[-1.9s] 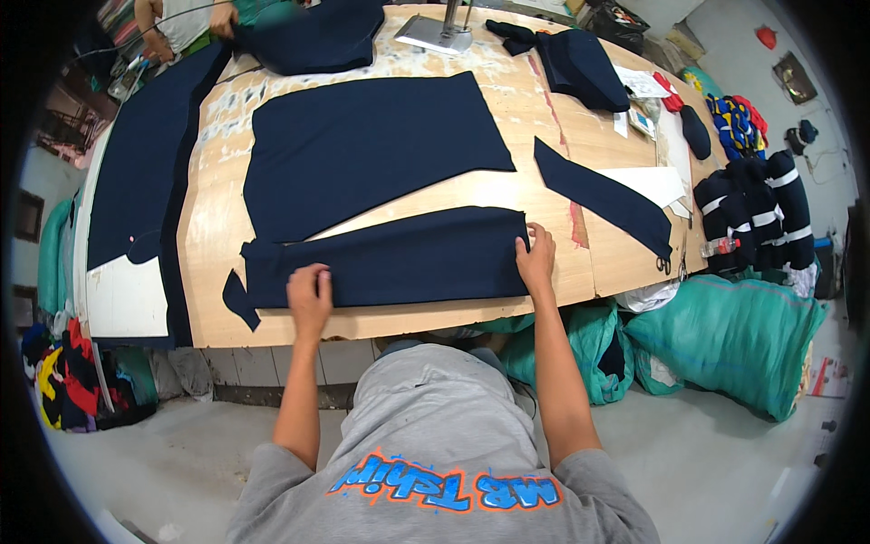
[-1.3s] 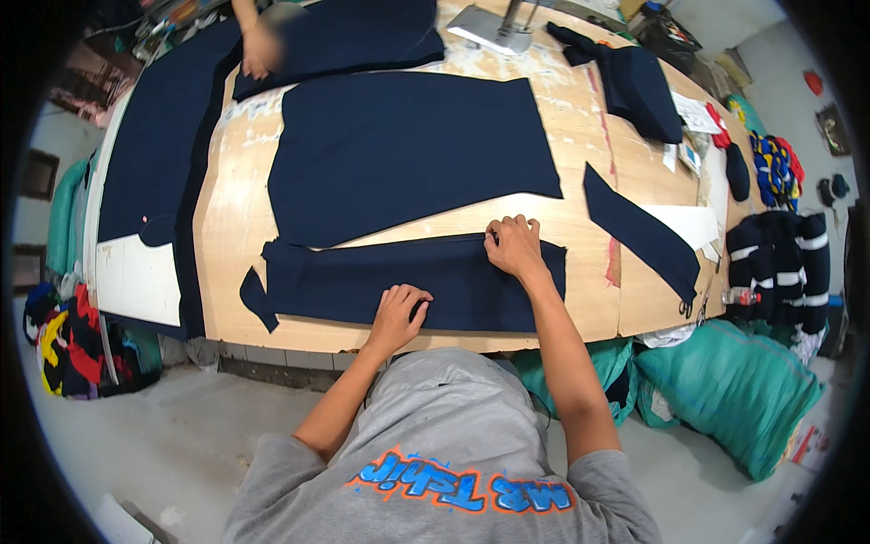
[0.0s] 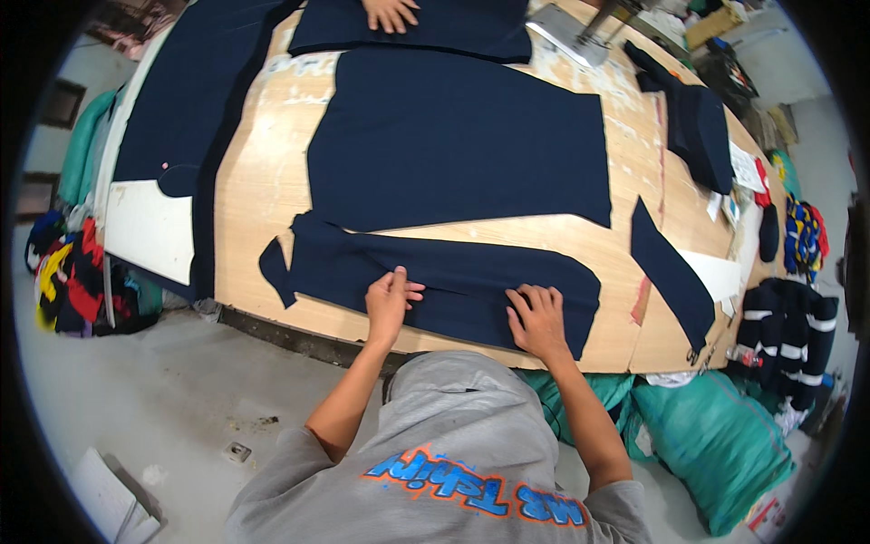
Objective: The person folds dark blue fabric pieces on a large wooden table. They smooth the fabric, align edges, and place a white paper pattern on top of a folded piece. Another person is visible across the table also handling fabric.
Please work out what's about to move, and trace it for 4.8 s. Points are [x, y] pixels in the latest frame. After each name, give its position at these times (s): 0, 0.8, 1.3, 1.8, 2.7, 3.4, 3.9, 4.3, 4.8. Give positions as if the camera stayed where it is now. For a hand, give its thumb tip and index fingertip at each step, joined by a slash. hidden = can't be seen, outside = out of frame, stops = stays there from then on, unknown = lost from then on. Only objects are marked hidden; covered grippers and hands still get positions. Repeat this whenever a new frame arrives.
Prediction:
left hand: [401, 267]/[414, 285] [344, 262]/[340, 255] [308, 236]/[301, 232] [306, 228]/[298, 224] [300, 260]/[292, 264] [394, 265]/[380, 234] [385, 255]/[370, 226] [440, 269]/[435, 251] [623, 236]/[610, 210]
right hand: [512, 312]/[511, 293] [551, 308]/[551, 297] [569, 297]/[571, 289] [583, 267]/[589, 260] [564, 291]/[574, 271] [504, 279]/[516, 252] [526, 304]/[537, 277] [615, 307]/[629, 291] [688, 339]/[695, 343]

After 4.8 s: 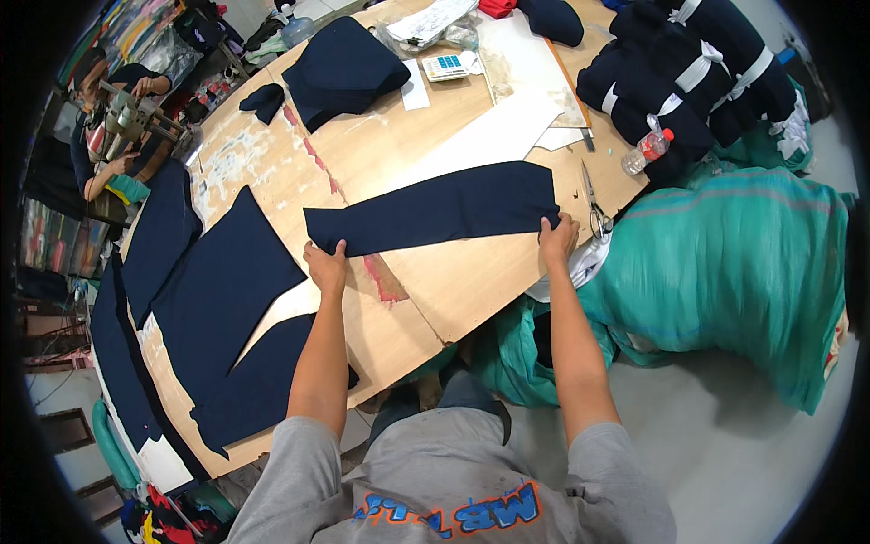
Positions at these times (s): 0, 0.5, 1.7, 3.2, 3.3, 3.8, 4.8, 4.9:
long navy fabric piece: [438, 208] [424, 214] [209, 412] [266, 393] [268, 391] [272, 386] [268, 391] [267, 392]
left hand: [339, 243]/[309, 241] [299, 233]/[307, 234] [159, 438]/[163, 434] [214, 438]/[219, 437] [215, 437]/[220, 436] [219, 437]/[222, 436] [211, 416]/[205, 416] [212, 418]/[206, 418]
right hand: [546, 221]/[562, 213] [551, 223]/[562, 211] [286, 352]/[292, 342] [359, 366]/[363, 363] [362, 367]/[367, 364] [367, 364]/[371, 362] [297, 370]/[287, 348] [299, 371]/[288, 348]

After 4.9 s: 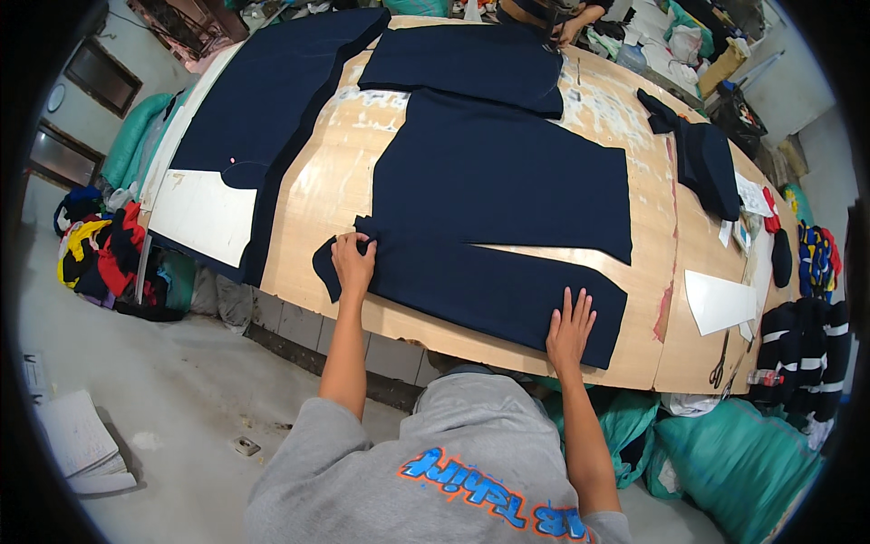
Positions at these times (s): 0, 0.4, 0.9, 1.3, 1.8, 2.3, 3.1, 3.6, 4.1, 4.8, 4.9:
small navy fabric scrap: [325, 267] [325, 267] [325, 267] [325, 267] [325, 267] [316, 283] [557, 434] [615, 462] [644, 474] hidden hidden
left hand: [373, 244]/[362, 235] [375, 246]/[376, 236] [368, 242]/[369, 234] [363, 236]/[353, 236] [397, 268]/[394, 238] [325, 275]/[314, 262] [573, 401]/[570, 398] [586, 335]/[603, 319] [592, 315]/[601, 289] [594, 303]/[598, 278] [595, 304]/[598, 278]
right hand: [558, 312]/[571, 289] [562, 320]/[572, 296] [564, 322]/[575, 298] [561, 323]/[571, 297] [551, 301]/[562, 279] [589, 412]/[608, 408] [546, 419]/[552, 405] [579, 472]/[564, 469] [645, 465]/[640, 464] [640, 435]/[649, 435] [643, 429]/[654, 426]

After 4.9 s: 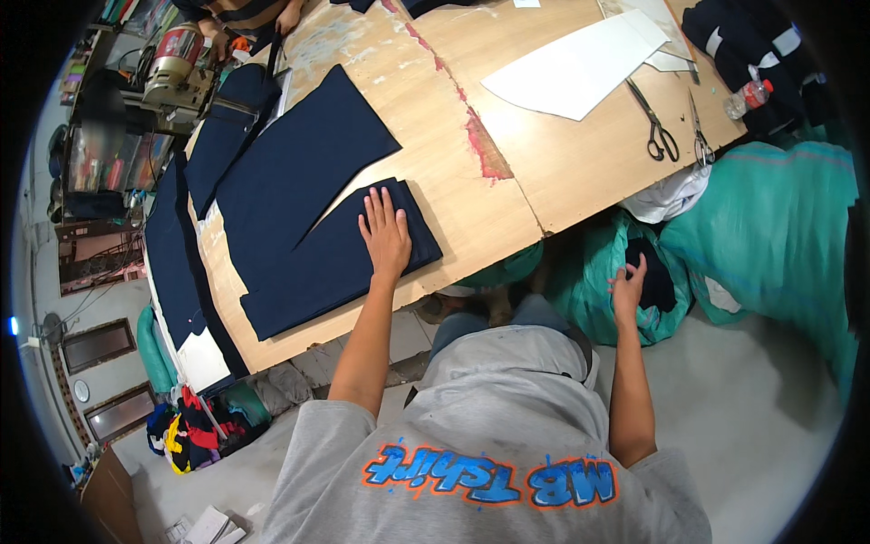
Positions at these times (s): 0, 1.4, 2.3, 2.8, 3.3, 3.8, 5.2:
left hand: [399, 213]/[383, 191] [419, 399]/[423, 396] [370, 424]/[373, 420] [300, 426]/[303, 421] [249, 413]/[250, 409] [204, 419]/[205, 415] [194, 375]/[201, 377]
right hand: [622, 269]/[641, 254] [377, 224]/[368, 199] [254, 286]/[247, 282] [267, 349]/[254, 312] [250, 300]/[251, 283] [199, 343]/[197, 338] [224, 369]/[215, 349]

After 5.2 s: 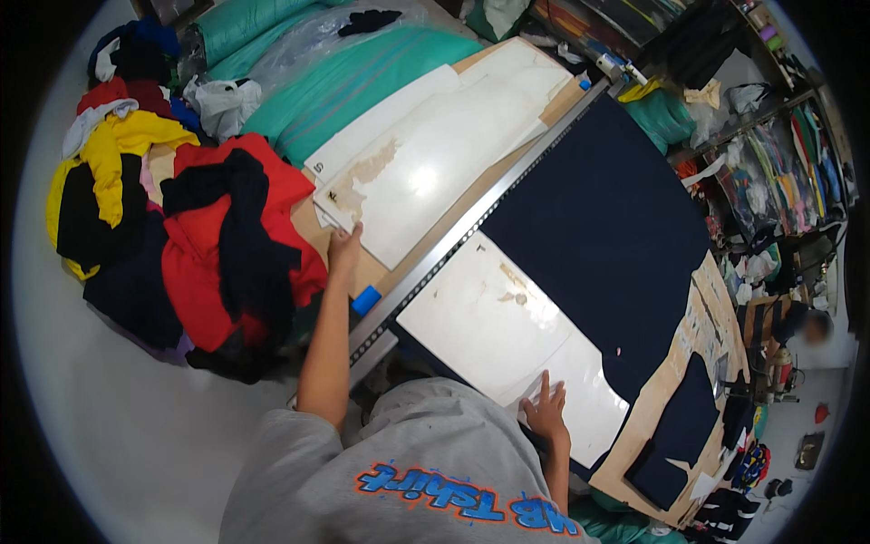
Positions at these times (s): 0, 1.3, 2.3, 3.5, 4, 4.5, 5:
white sleeve paper pattern: hidden [428, 135] [456, 140] [479, 126] [541, 116] [580, 447] [643, 478]
white XL body paper pattern: [438, 150] [482, 162] [536, 134] [522, 180] stops
left hand: [360, 223]/[344, 227] [363, 201]/[339, 182] [420, 183]/[418, 169] [365, 194]/[379, 180] [332, 248]/[355, 237] [477, 361]/[510, 369] [653, 458]/[652, 440]
right hand: [523, 402]/[548, 372] [470, 249]/[476, 235] [540, 232]/[539, 213] [521, 286]/[527, 270] [576, 303]/[541, 264] [620, 455]/[623, 419] [647, 505]/[644, 486]

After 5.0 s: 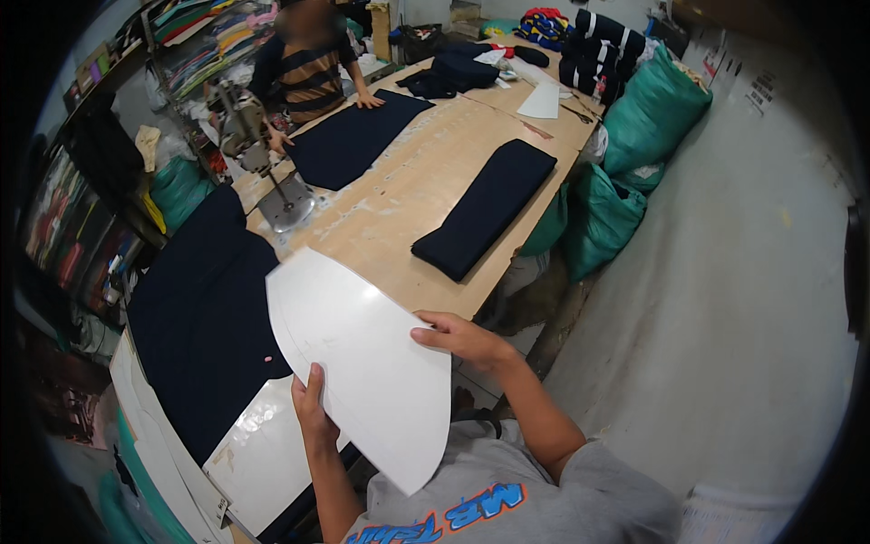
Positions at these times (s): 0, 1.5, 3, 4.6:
white sleeve paper pattern: [364, 356] [521, 257] [496, 206] [485, 199]
left hand: [316, 365]/[317, 347] [411, 301]/[423, 303] [463, 278]/[444, 275] [476, 288]/[451, 281]
right hand: [413, 339]/[401, 327] [622, 243]/[620, 243] [541, 183]/[549, 179] [470, 224]/[461, 217]

